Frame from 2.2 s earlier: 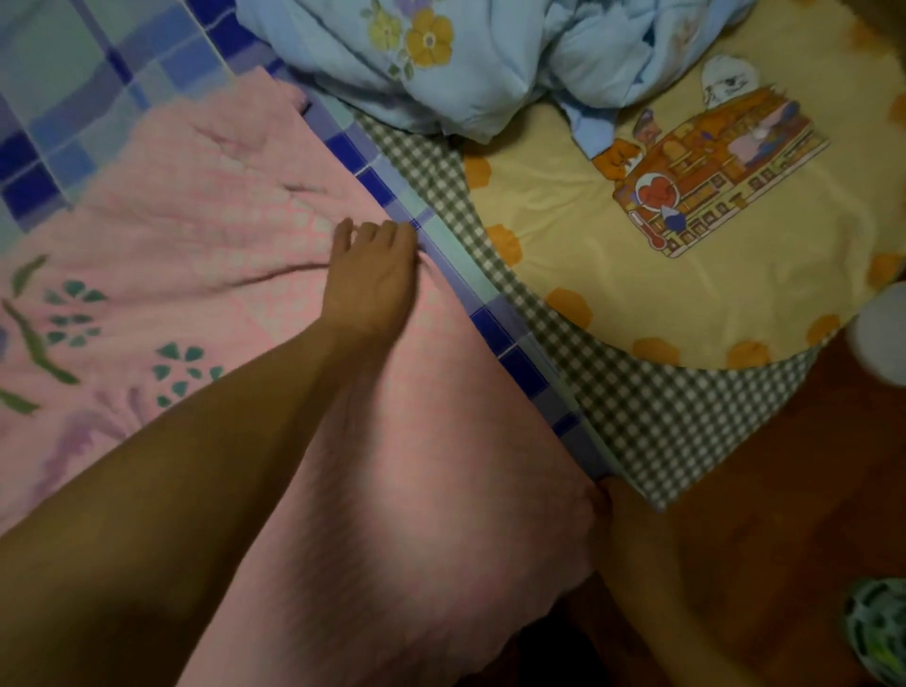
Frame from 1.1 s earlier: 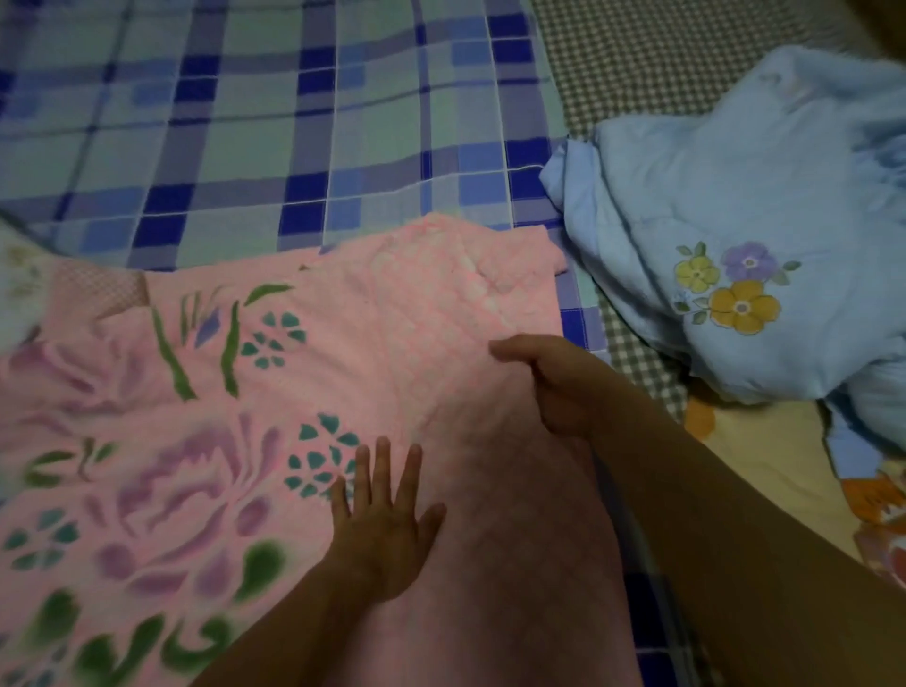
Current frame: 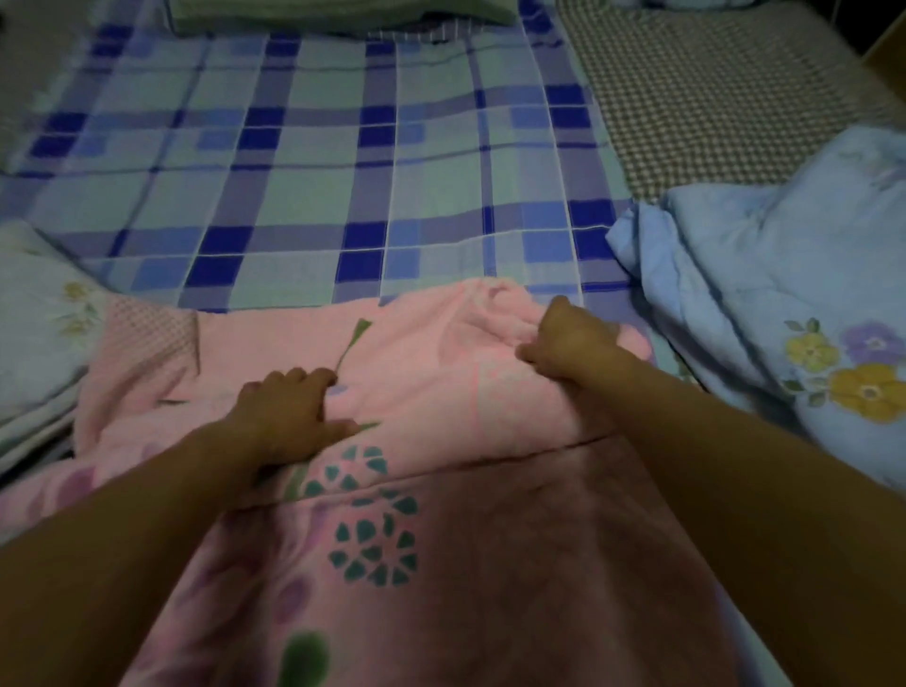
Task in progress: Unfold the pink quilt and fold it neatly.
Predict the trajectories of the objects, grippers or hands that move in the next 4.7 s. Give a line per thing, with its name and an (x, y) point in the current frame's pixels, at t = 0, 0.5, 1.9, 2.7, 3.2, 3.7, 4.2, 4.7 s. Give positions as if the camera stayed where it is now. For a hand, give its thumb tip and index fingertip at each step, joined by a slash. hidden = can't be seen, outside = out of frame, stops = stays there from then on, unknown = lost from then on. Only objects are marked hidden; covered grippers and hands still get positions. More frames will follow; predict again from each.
pink floral quilt: (389, 489) (368, 681) (443, 649) (472, 517) (393, 543) (357, 477) (319, 390) (362, 479)
left hand: (354, 412)/(333, 382) outside (384, 390)/(422, 315) (545, 459)/(542, 364) (367, 566)/(354, 507) (211, 373)/(214, 303) outside (347, 599)/(332, 553)
right hand: (519, 347)/(554, 310) outside (521, 495)/(519, 431) (641, 429)/(644, 428) (670, 441)/(682, 432) (446, 299)/(435, 245) (533, 164)/(543, 146) (551, 405)/(573, 362)

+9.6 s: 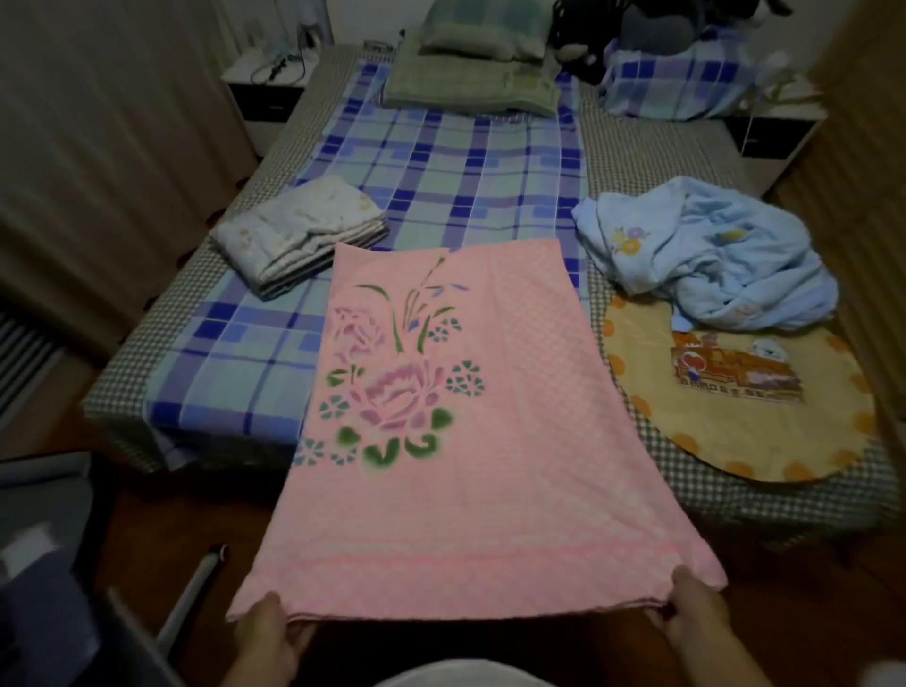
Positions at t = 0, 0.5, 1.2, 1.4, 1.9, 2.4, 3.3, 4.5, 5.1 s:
pink floral quilt: (467, 425) (465, 417) (445, 326) (449, 338) (448, 322) (448, 320) (445, 317) (437, 321) (438, 321)
right hand: (675, 569)/(679, 574) (668, 559)/(657, 541) (504, 306)/(506, 308) (483, 315)/(486, 306) (503, 274)/(520, 288) (515, 247)/(526, 258) (473, 258)/(472, 261) (422, 273)/(427, 259) (434, 260)/(440, 256)

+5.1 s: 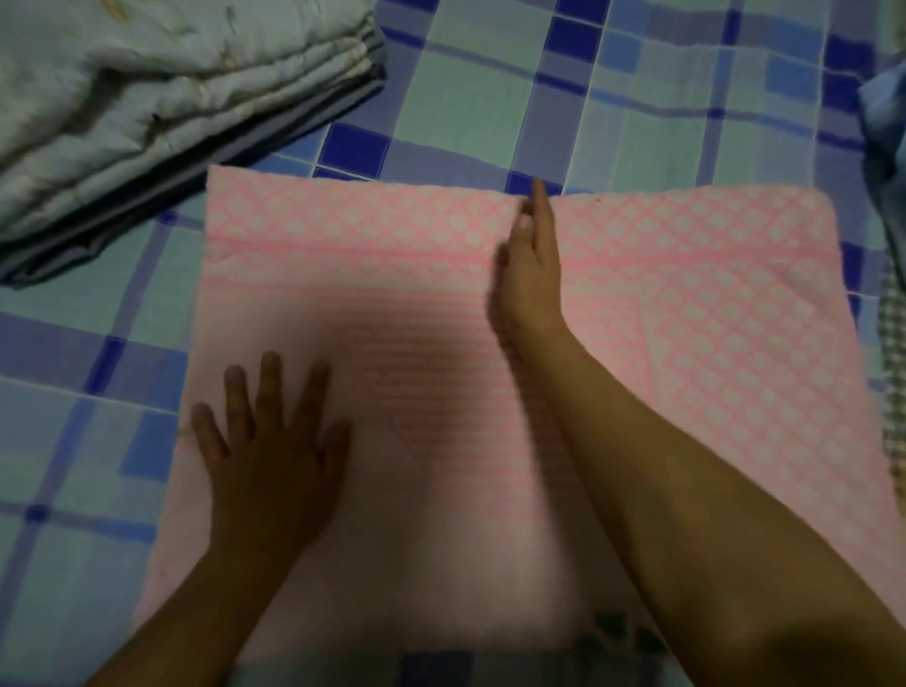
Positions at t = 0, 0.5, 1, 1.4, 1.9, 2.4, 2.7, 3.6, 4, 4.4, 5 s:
pink floral quilt: (510, 418) (524, 409) (538, 420) (528, 415) (585, 433) (750, 439) (732, 439) (703, 387) (717, 375) (720, 389) (730, 414)
left hand: (336, 431)/(313, 373) (318, 434)/(294, 380) (218, 481)/(200, 472) (219, 475)/(231, 454) (315, 489)/(324, 386) outside (688, 484)/(643, 425) (682, 177)/(645, 190) (703, 171)/(641, 195) (728, 278)/(718, 214) (672, 545)/(569, 525)
right hand: (517, 224)/(528, 199) (515, 529)/(533, 474) (514, 395)/(536, 346) (518, 209)/(528, 185) (518, 493)/(517, 452) (877, 347)/(860, 321) (839, 291)/(825, 276) (817, 282)/(821, 275) (829, 282)/(840, 279) (846, 279)/(863, 251) (848, 491)/(862, 461)

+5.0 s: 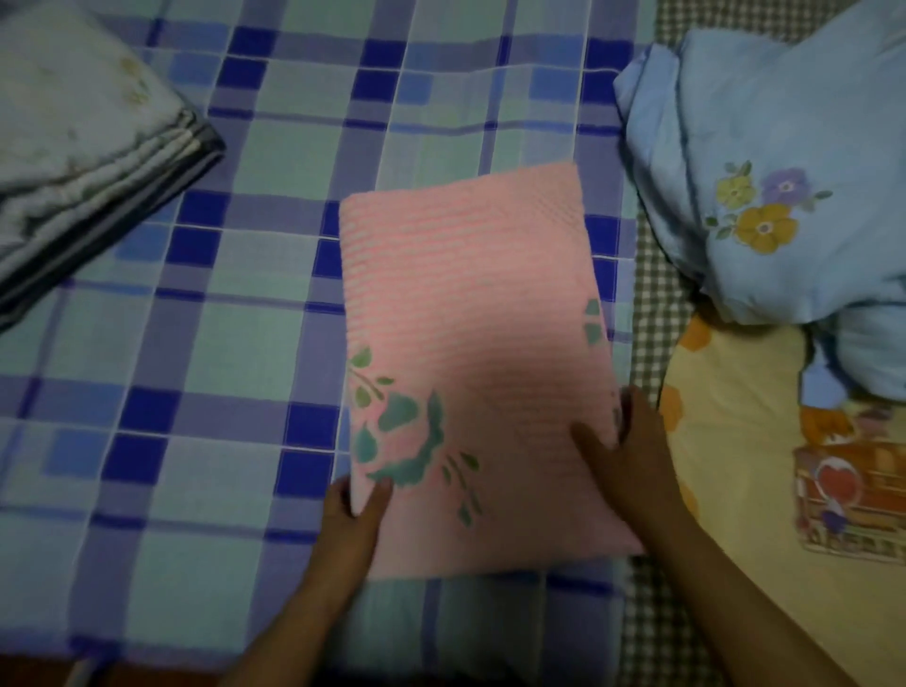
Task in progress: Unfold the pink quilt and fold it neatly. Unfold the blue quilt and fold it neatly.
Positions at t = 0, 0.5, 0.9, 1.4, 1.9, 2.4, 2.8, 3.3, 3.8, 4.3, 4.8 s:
pink floral quilt: (478, 371) (475, 412) (250, 309) outside (95, 203) stops
light blue patterned quilt: (793, 191) (793, 191) (793, 191) (793, 191) (793, 191) (793, 191) (793, 191) outside outside outside hidden
left hand: (394, 473)/(372, 475) outside/(60, 596) unknown
right hand: (571, 420)/(611, 396) (556, 645)/(546, 584) unknown

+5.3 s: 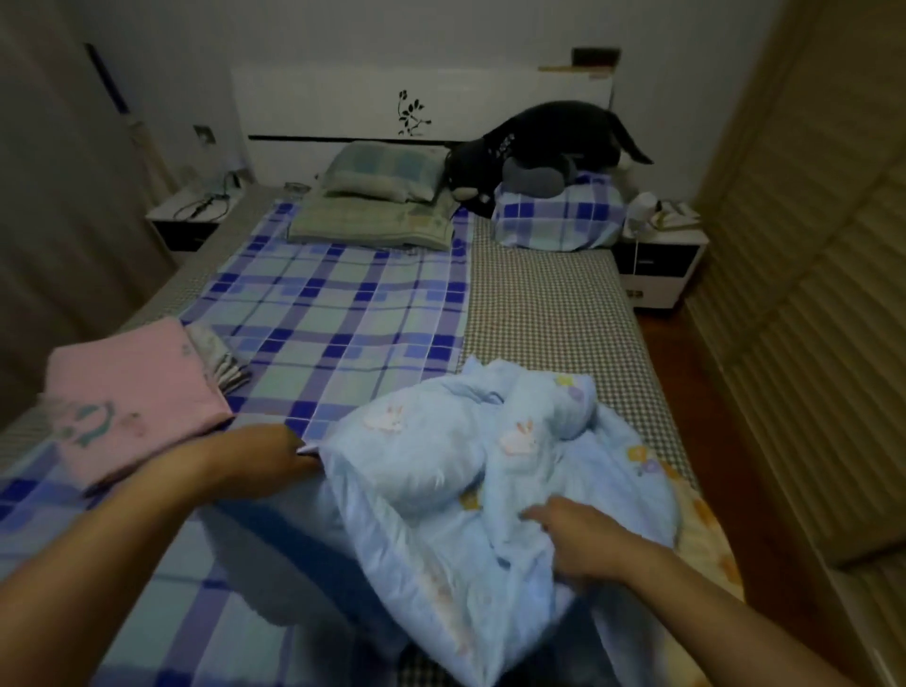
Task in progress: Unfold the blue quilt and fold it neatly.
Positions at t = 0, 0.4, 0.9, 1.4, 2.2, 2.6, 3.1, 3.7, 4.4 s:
light blue patterned quilt: (474, 503) (458, 564) (434, 519) (392, 542) (389, 14) outside (218, 105) (388, 509) (384, 609)
left hand: (330, 456)/(302, 478) (296, 631)/(305, 589) (65, 527)/(98, 528) (16, 534)/(43, 508) unknown
right hand: (511, 571)/(510, 525) (351, 614)/(348, 569) (563, 380)/(550, 336) (434, 643)/(444, 595) unknown

